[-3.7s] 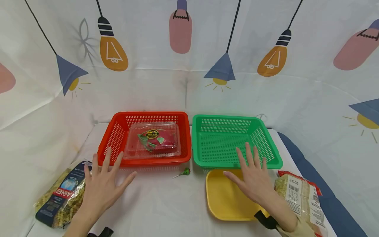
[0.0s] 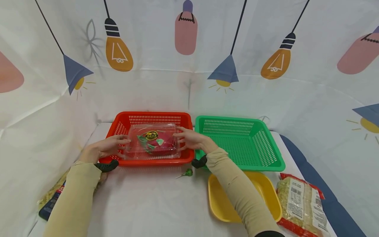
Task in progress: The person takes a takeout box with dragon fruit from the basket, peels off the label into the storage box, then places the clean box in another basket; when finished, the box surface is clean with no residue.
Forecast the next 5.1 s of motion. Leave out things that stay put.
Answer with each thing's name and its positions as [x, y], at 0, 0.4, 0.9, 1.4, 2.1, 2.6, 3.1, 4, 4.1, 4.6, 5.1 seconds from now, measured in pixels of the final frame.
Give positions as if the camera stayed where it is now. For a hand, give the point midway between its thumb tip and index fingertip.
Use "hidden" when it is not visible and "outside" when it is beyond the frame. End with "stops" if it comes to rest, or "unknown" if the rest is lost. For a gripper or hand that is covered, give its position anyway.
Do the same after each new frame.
clear plastic takeout box with dragon fruit: [152, 140] [152, 141] [153, 139] [152, 138] [153, 135] [154, 135] [154, 140] [156, 176] [157, 181] [161, 201] [162, 201]
round black and gold label sticker: [151, 135] [151, 135] [152, 134] [151, 132] [152, 129] [153, 128] [154, 132] [155, 169] [157, 173] [162, 194] [163, 194]
left hand: [128, 139] [129, 140] [129, 138] [127, 134] [128, 129] [126, 126] [125, 127] [126, 161] [127, 165] [134, 185] [138, 185]
right hand: [174, 131] [174, 131] [174, 130] [173, 128] [176, 126] [179, 125] [182, 129] [187, 159] [188, 163] [190, 182] [188, 183]

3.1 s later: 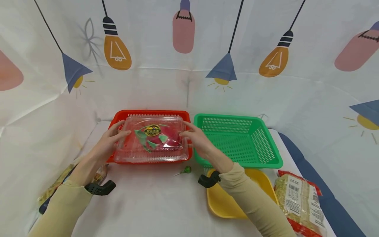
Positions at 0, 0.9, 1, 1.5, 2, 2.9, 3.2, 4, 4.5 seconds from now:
clear plastic takeout box with dragon fruit: [152, 138] [154, 173] [155, 178] [159, 198] stops
round black and gold label sticker: [152, 130] [154, 167] [155, 171] [160, 191] stops
left hand: [124, 125] [125, 159] [125, 163] [132, 182] [137, 182] stops
right hand: [181, 127] [185, 157] [186, 160] [188, 179] [186, 180] [163, 195] [162, 195] [164, 188] [166, 189]

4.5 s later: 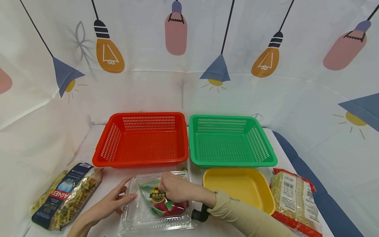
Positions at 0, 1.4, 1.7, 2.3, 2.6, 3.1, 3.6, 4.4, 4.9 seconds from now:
round black and gold label sticker: [158, 195] [161, 192] [173, 191] [194, 184] [205, 180] [213, 185] [214, 188] stops
right hand: [163, 192] [165, 189] [175, 187] [197, 183] [206, 182] [217, 188] [218, 189] [218, 191] [212, 191]

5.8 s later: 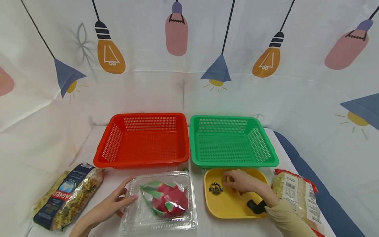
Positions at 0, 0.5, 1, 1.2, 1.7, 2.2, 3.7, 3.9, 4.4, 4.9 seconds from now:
clear plastic takeout box with dragon fruit: [159, 201] [159, 201] [159, 201] [159, 201] [159, 201] [167, 195] [206, 165] [211, 161] [220, 151] [225, 143]
left hand: [134, 187] [133, 187] [132, 188] [131, 188] [129, 191] [136, 184] [176, 152] [181, 147] [192, 137] [198, 129]
right hand: [225, 188] [198, 186] [185, 187] [185, 186] [185, 187] [197, 180] [240, 156] [245, 151] [251, 142] [254, 134]

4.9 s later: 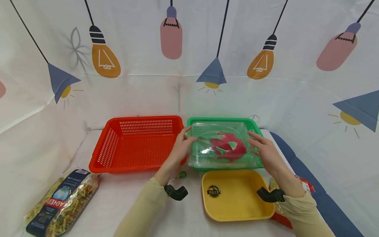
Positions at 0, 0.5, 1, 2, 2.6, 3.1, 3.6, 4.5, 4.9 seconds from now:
left hand: [194, 131] [198, 129] [200, 139] [201, 139] [201, 136] [201, 133] [202, 136] [203, 136] [196, 145]
right hand: [250, 135] [249, 132] [247, 136] [245, 140] [244, 137] [244, 136] [245, 136] [237, 135] [224, 147]

